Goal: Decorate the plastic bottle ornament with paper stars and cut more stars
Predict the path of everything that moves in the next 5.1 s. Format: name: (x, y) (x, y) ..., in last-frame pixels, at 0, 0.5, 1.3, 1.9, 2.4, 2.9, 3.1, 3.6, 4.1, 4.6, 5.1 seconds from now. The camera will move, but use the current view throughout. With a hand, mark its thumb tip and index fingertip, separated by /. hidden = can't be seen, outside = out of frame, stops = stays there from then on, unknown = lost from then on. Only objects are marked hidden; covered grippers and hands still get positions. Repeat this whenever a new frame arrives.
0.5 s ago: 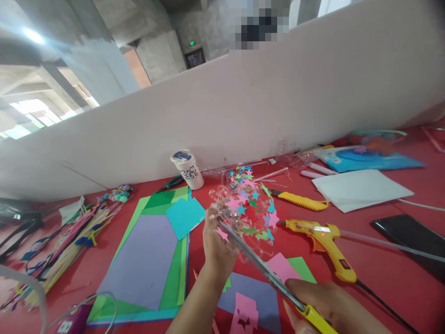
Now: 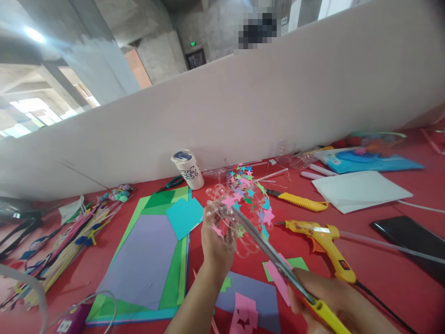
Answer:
clear plastic bottle ornament with paper stars: (233, 208) (222, 200) (236, 202) (242, 204) (242, 205) (244, 206) (243, 206) (243, 206) (247, 210) stops

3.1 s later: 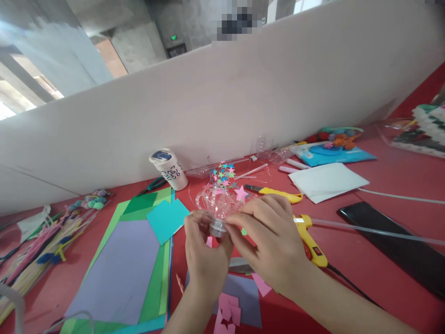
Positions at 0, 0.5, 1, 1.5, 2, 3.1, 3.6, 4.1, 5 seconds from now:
clear plastic bottle ornament with paper stars: (220, 206) (219, 206) (223, 210) (222, 211) (221, 211) (218, 211) (219, 212) (218, 213) (217, 215)
right hand: (232, 220)/(229, 227) (238, 222)/(234, 227) (249, 210)/(243, 210) (256, 217)/(245, 217) (251, 233)/(244, 235) (242, 230)/(236, 222) (238, 236)/(233, 227) (275, 234)/(263, 236) (236, 244)/(229, 240)

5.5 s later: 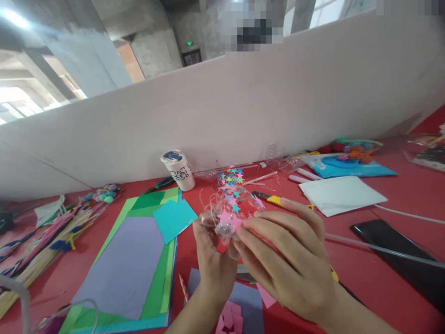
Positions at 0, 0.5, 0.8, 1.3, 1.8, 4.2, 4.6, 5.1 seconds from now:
clear plastic bottle ornament with paper stars: (228, 216) (228, 218) (227, 217) (228, 215) (233, 220) (244, 236) (239, 227) (240, 231)
right hand: (244, 239)/(239, 237) (248, 235)/(240, 237) (249, 237)/(241, 239) (249, 238)/(246, 228) (248, 243)/(249, 232) (273, 242)/(260, 251) (261, 239)/(250, 229) (261, 241)/(249, 241)

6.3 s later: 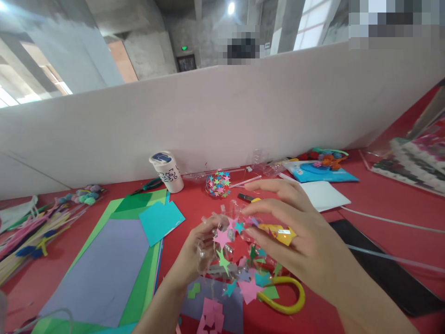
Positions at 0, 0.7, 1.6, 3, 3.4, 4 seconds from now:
clear plastic bottle ornament with paper stars: (236, 255) (235, 259) (234, 256) (232, 254) (227, 254) (233, 260)
right hand: (253, 222)/(245, 220) (253, 234)/(241, 223) (257, 238)/(233, 193) (249, 233)/(240, 199) (250, 233)/(233, 201) (250, 236)/(228, 207)

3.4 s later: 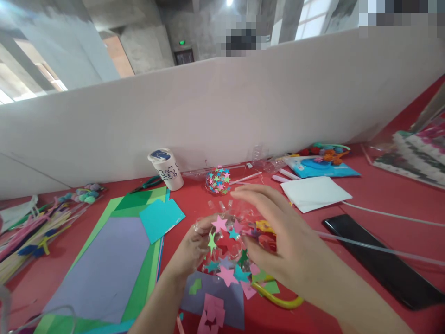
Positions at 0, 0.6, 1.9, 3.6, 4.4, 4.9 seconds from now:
clear plastic bottle ornament with paper stars: (228, 251) (234, 257) (236, 261) (222, 233) (216, 211) (216, 210)
left hand: (222, 241)/(226, 222) (219, 239)/(233, 226) (225, 244)/(233, 233) (208, 227)/(206, 221) (217, 225)/(212, 221) (218, 223)/(214, 218)
right hand: (251, 230)/(233, 198) (251, 233)/(228, 204) (252, 231)/(231, 199) (259, 209)/(248, 208) (238, 225)/(229, 213) (239, 229)/(225, 217)

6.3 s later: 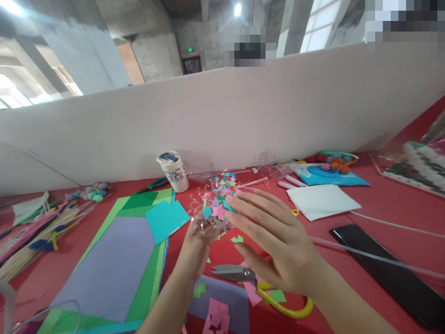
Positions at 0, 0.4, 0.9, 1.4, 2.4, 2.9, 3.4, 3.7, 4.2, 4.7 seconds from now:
clear plastic bottle ornament with paper stars: (219, 209) (217, 209) (220, 210) (220, 210) (228, 228) (230, 250) (227, 250) (226, 240) (218, 238) (215, 239)
left hand: (223, 225)/(217, 220) (220, 224)/(214, 219) (224, 226)/(220, 221) (224, 227)/(219, 223) (217, 236)/(208, 219) unknown
right hand: (242, 243)/(224, 220) (234, 247)/(217, 228) (239, 231)/(225, 225) (238, 238)/(227, 229) (282, 217)/(266, 202) (250, 262)/(241, 232) unknown

